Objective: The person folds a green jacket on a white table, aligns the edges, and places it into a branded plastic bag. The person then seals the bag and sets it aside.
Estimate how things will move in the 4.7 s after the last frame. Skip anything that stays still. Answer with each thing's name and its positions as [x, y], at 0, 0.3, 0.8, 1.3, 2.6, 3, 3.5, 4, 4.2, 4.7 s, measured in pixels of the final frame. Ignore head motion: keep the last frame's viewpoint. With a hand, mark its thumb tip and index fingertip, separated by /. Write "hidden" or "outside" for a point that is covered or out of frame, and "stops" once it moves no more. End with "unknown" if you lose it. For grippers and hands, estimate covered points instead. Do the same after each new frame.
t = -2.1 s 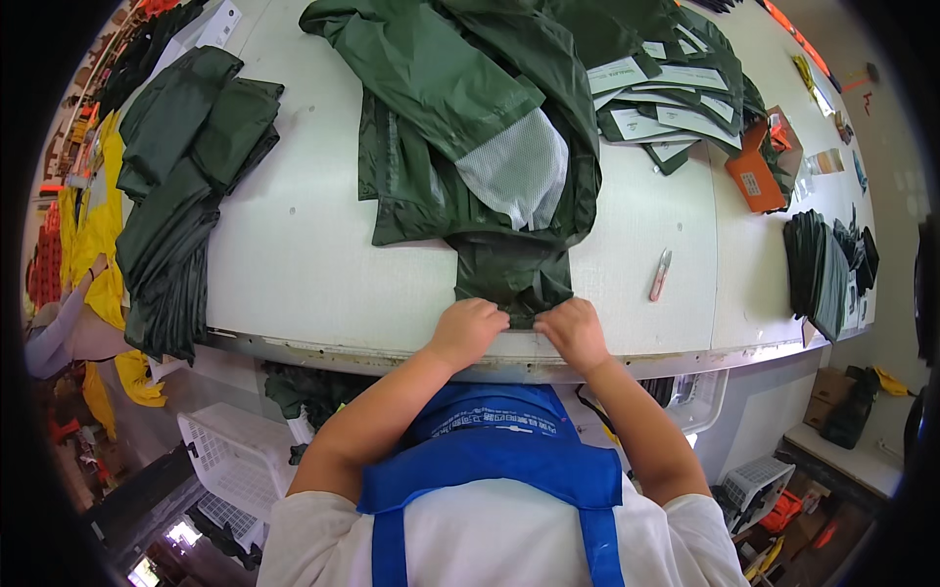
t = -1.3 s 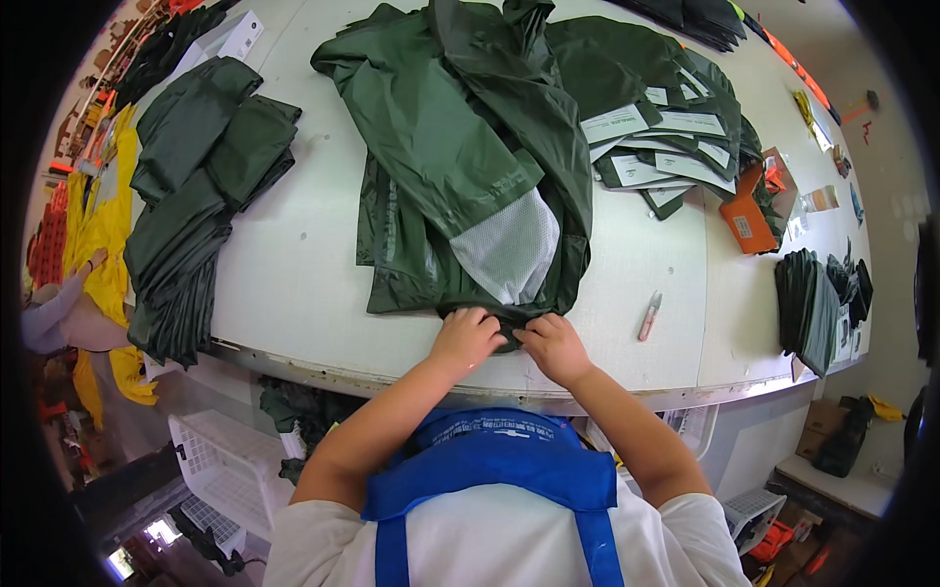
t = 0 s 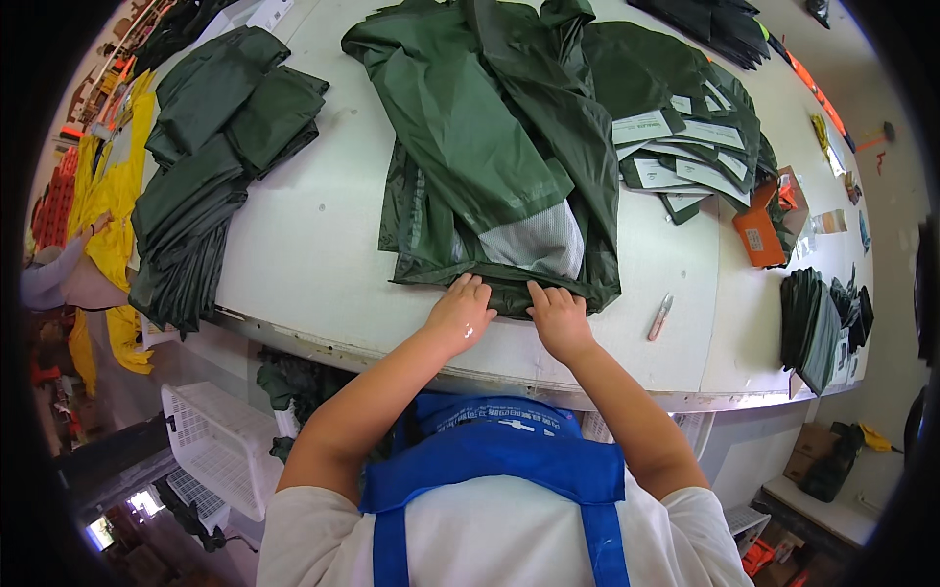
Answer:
green rain jacket: [496, 169] [499, 141] [493, 143] [489, 160] [480, 198] [499, 200] [511, 234] [504, 228] [514, 220] [472, 268]
left hand: [489, 314]/[485, 286] [485, 293]/[486, 272] [486, 297]/[483, 281] [552, 326]/[559, 304] [535, 340]/[530, 340] [446, 313]/[441, 314] [427, 295]/[409, 288] [391, 230]/[356, 191] [440, 136]/[454, 130] [457, 247]/[449, 216]
right hand: [533, 311]/[532, 288] [539, 294]/[547, 285] [551, 311]/[560, 289] [546, 318]/[552, 310] [562, 343]/[563, 336] [609, 344]/[613, 334] [529, 254]/[534, 231] [621, 155]/[613, 158] [671, 184]/[644, 170] [437, 227]/[380, 147]

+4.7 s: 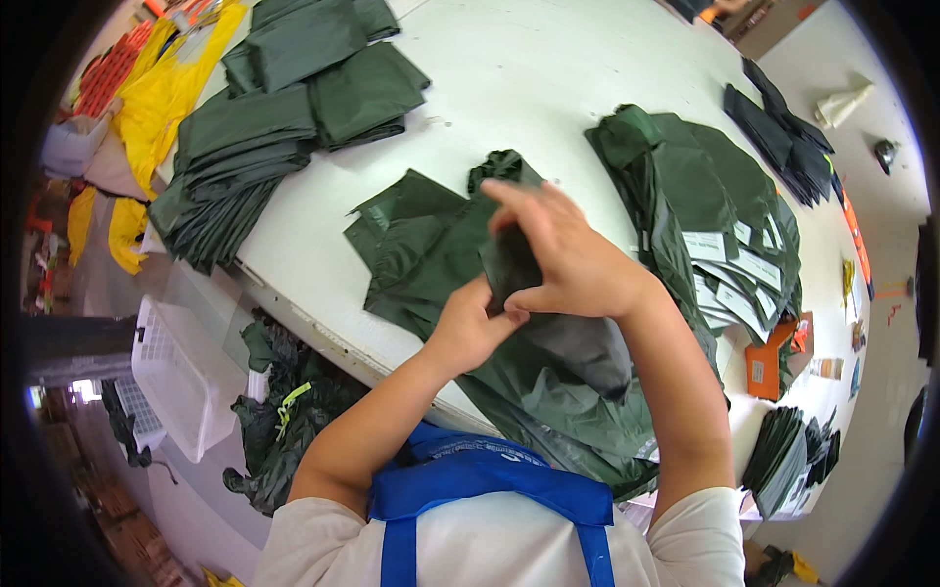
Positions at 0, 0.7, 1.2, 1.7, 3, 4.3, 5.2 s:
green rain jacket: [536, 345] [486, 340] [472, 307] [464, 338] [471, 321] [591, 464] [593, 353]
left hand: [523, 314]/[525, 282] [515, 173]/[493, 164] [572, 360]/[564, 337] [401, 302]/[380, 291] [387, 235]/[379, 232] [504, 437]/[518, 427] [217, 172]/[245, 192]
right hand: [521, 297]/[499, 199] [617, 361]/[599, 344] [601, 339]/[606, 312] [532, 383]/[516, 362] [509, 300]/[514, 292] [568, 378]/[580, 366] [783, 332]/[789, 327]

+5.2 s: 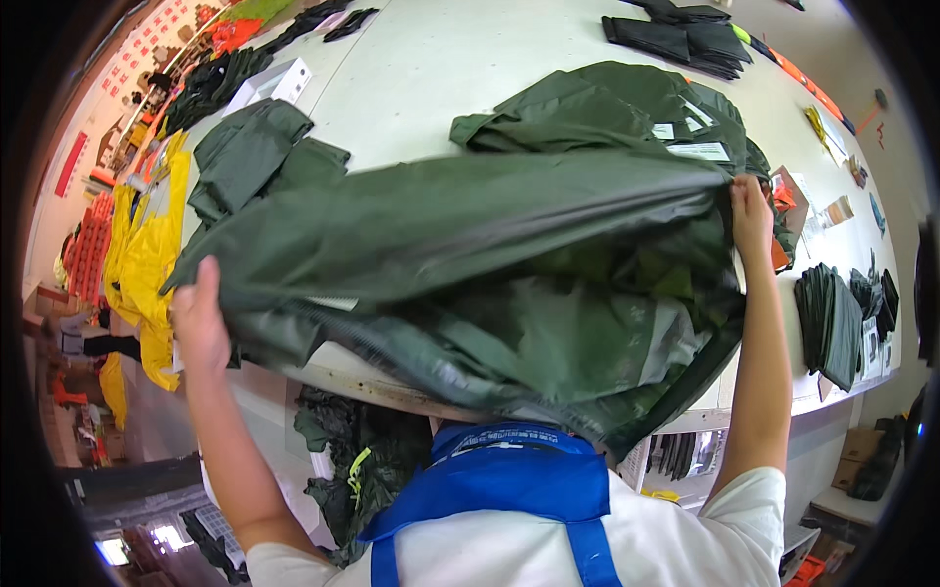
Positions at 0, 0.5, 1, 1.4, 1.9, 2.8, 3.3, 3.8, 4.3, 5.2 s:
green rain jacket: [492, 279] [439, 263] [528, 195] [533, 286] [539, 306] [531, 313] [507, 309] [501, 327] [490, 321] [525, 318]
left hand: [207, 260]/[229, 270] [363, 135]/[357, 127] unknown
right hand: [733, 190]/[738, 182] [418, 217]/[431, 247] [683, 320]/[682, 330] [712, 365]/[718, 381] [651, 424]/[659, 383] [651, 359]/[643, 363] [647, 363]/[644, 368] [538, 345]/[539, 318] [494, 347]/[503, 343] [639, 202]/[658, 199]

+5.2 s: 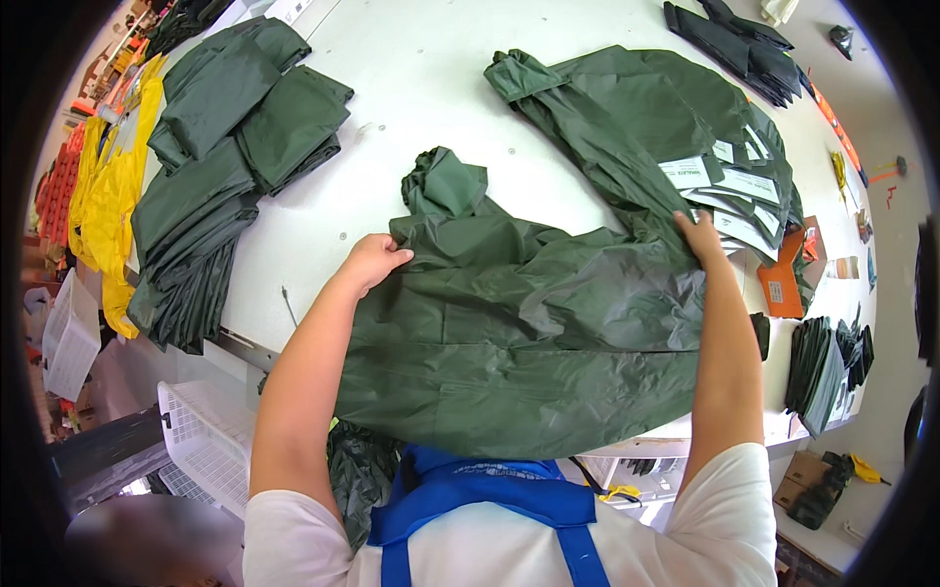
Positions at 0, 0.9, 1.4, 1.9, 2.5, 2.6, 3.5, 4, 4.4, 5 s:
green rain jacket: [543, 323] [560, 366] [569, 245] [570, 181] [549, 264] [551, 261] [578, 256] [586, 249] [551, 255] [563, 289]
left hand: [402, 253]/[394, 250] [150, 260]/[163, 220] unknown
right hand: [679, 213]/[696, 212] [851, 321]/[842, 307] unknown

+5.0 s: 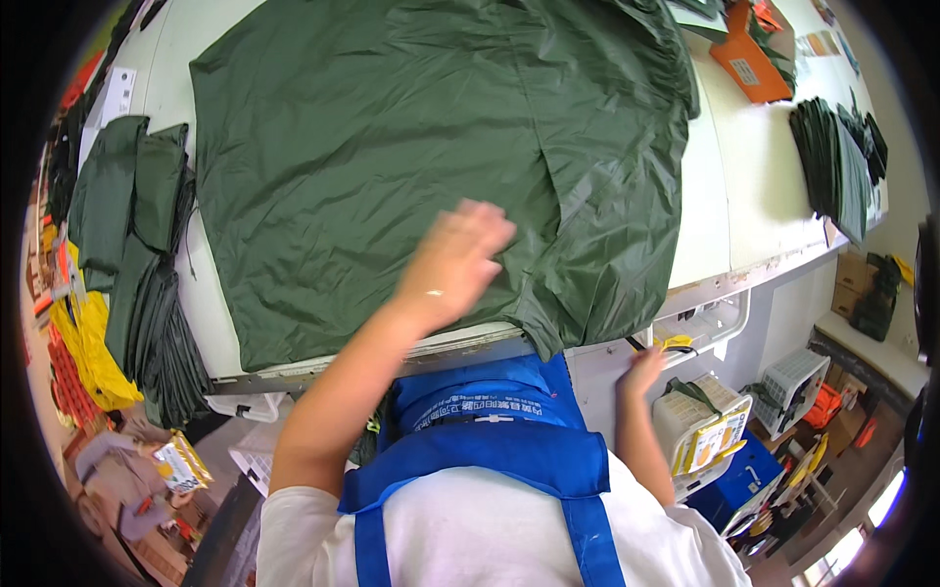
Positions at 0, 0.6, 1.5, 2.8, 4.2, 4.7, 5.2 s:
green rain jacket: [448, 169] [459, 166] [417, 131] [434, 130] [402, 180] [392, 195] [382, 207]
small red thread snips: hidden hidden hidden hidden [641, 264] [478, 323] [477, 357]
left hand: [489, 267]/[506, 226] [553, 283]/[570, 254] [251, 288]/[249, 289] [411, 320]/[414, 310] [425, 334]/[429, 334] [451, 332]/[432, 322] [450, 341]/[438, 333]
right hand: [655, 345]/[649, 350] [549, 381]/[550, 351] [678, 122]/[671, 111] [687, 97]/[676, 76] [649, 275]/[647, 275] [473, 330]/[455, 309] [488, 354]/[460, 352]

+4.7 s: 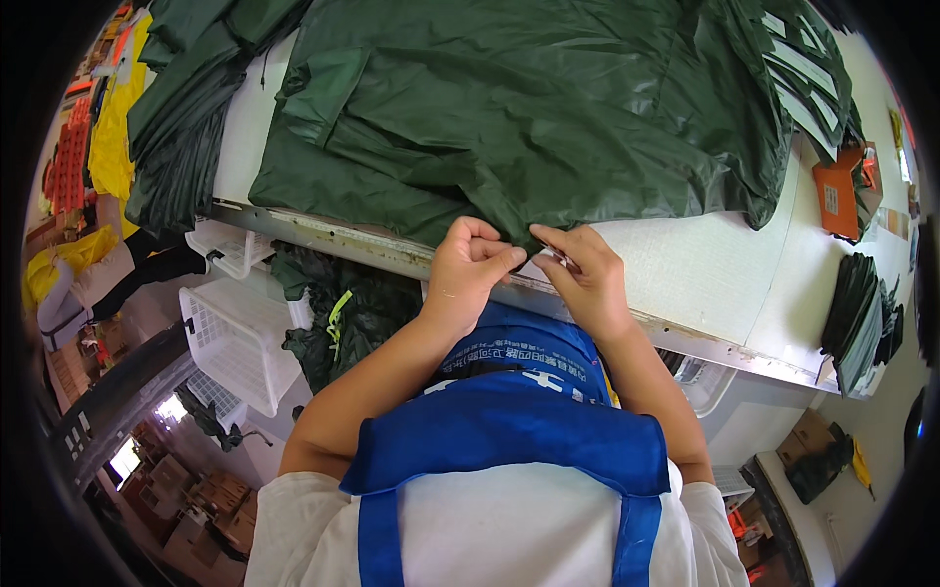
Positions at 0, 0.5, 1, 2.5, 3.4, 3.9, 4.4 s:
green rain jacket: [521, 110] [506, 115] [516, 117] [498, 120] [486, 119] [404, 82] [319, 69]
small red thread snips: [555, 257] [548, 285] [577, 269] [588, 248] [599, 258] [482, 137] [466, 98]
left hand: [519, 254]/[502, 237] [518, 261]/[514, 246] [519, 272]/[519, 263] [499, 299]/[505, 259] [437, 246]/[443, 219] [342, 185]/[317, 125] [274, 192]/[244, 129]
right hand: [542, 263]/[540, 233] [549, 290]/[532, 272] [566, 277]/[582, 252] [568, 258]/[579, 232] [589, 260]/[592, 226] [447, 138]/[445, 113] [395, 104]/[401, 76]

